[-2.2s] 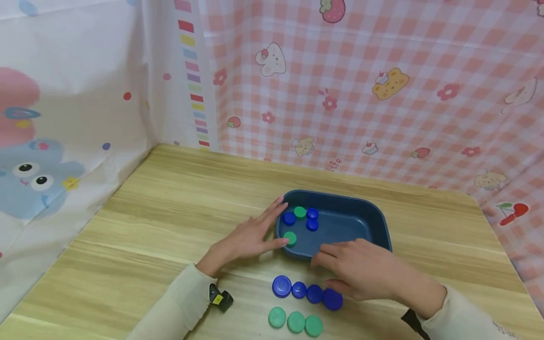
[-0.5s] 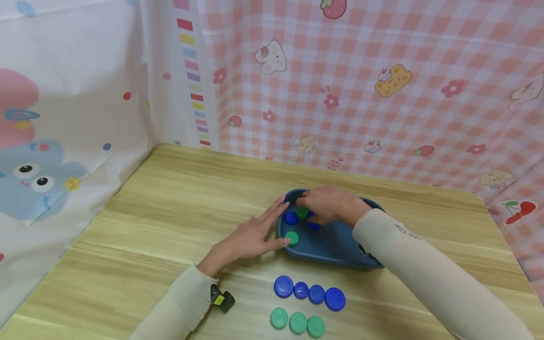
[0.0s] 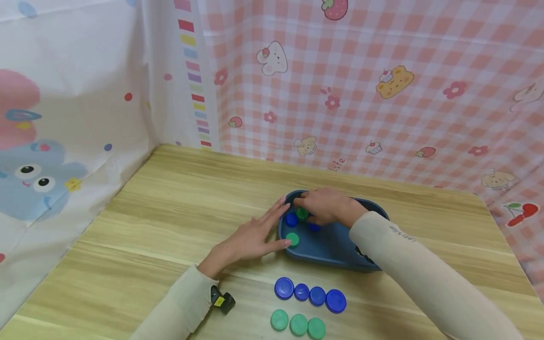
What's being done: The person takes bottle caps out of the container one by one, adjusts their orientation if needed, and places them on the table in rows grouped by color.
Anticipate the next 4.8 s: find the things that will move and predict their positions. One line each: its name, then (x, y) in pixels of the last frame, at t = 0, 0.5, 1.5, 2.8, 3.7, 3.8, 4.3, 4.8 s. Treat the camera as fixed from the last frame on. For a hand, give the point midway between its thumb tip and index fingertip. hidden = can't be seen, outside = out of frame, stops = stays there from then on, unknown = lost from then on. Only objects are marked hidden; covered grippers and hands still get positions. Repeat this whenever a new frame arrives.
green bottle cap: (302, 214) (303, 216) (307, 223) (333, 292) (335, 328) (335, 331) stops
right hand: (297, 214) (297, 218) (301, 224) (324, 293) (326, 326) (324, 329) stops

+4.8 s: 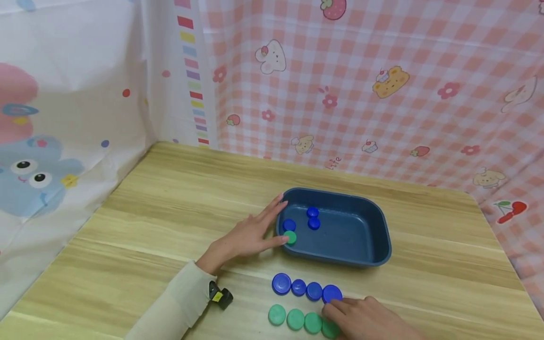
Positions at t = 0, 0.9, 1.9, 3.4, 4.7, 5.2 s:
blue bottle cap: (289, 225) (289, 225) (289, 225) (293, 227) (309, 226) (331, 236)
right hand: (323, 326) (337, 286) (316, 237) (293, 227) (304, 228) (326, 237)

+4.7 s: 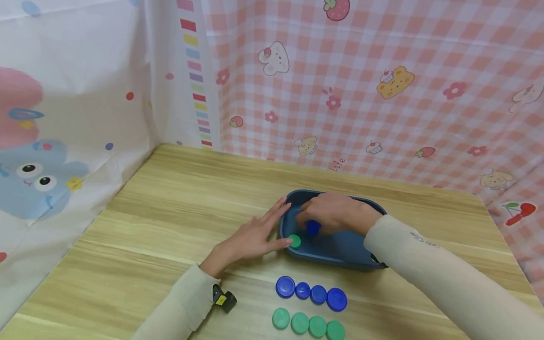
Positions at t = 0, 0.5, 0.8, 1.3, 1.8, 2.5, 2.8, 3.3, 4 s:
blue bottle cap: (313, 228) (335, 238) (355, 249) (369, 280) (363, 299) (360, 304) (358, 304) stops
right hand: (307, 230) (330, 239) (349, 249) (362, 278) (355, 298) (352, 302) (349, 301) (348, 299) (350, 292)

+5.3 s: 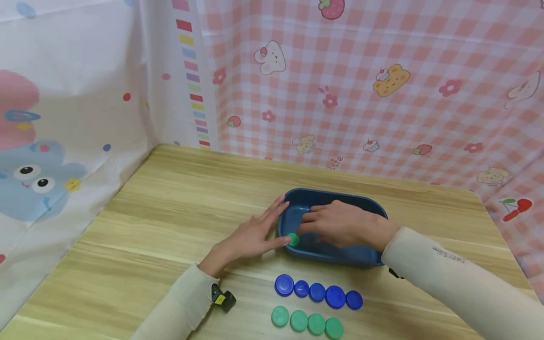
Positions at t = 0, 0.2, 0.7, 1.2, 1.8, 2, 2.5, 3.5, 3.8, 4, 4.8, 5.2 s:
green bottle cap: (292, 239) (292, 239) (296, 242) (302, 242) (305, 242) (305, 243) (307, 244) (334, 240) (343, 248) (346, 258) (355, 299) (355, 313)
right hand: (304, 236) (302, 237) (297, 238) (298, 238) (300, 239) (300, 241) (301, 242) (327, 242) (336, 250) (340, 259) (347, 297) (342, 312)

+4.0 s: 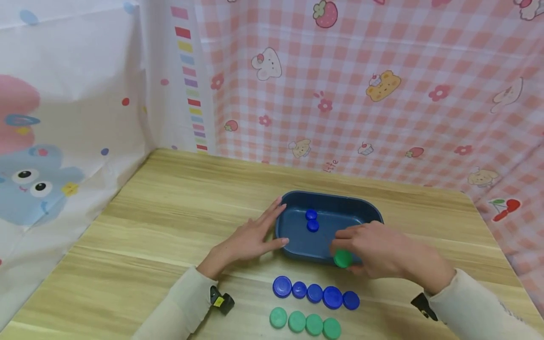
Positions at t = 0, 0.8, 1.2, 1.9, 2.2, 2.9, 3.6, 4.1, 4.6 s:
green bottle cap: (343, 258) (351, 299) (352, 312) (351, 328) stops
right hand: (336, 259) (343, 296) (339, 312) (338, 328) (338, 328) (336, 329) (343, 287) (337, 249) (329, 233)

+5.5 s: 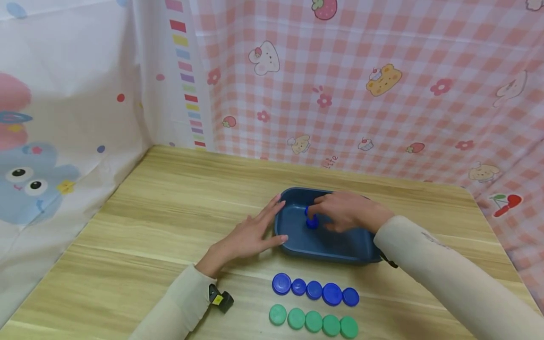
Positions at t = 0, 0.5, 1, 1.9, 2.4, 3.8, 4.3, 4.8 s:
blue bottle cap: (312, 223) (312, 222) (315, 223) (314, 227) (320, 225) (370, 289) (372, 297) (370, 299)
right hand: (312, 222) (307, 223) (309, 224) (310, 228) (315, 227) (362, 288) (363, 295) (361, 296)

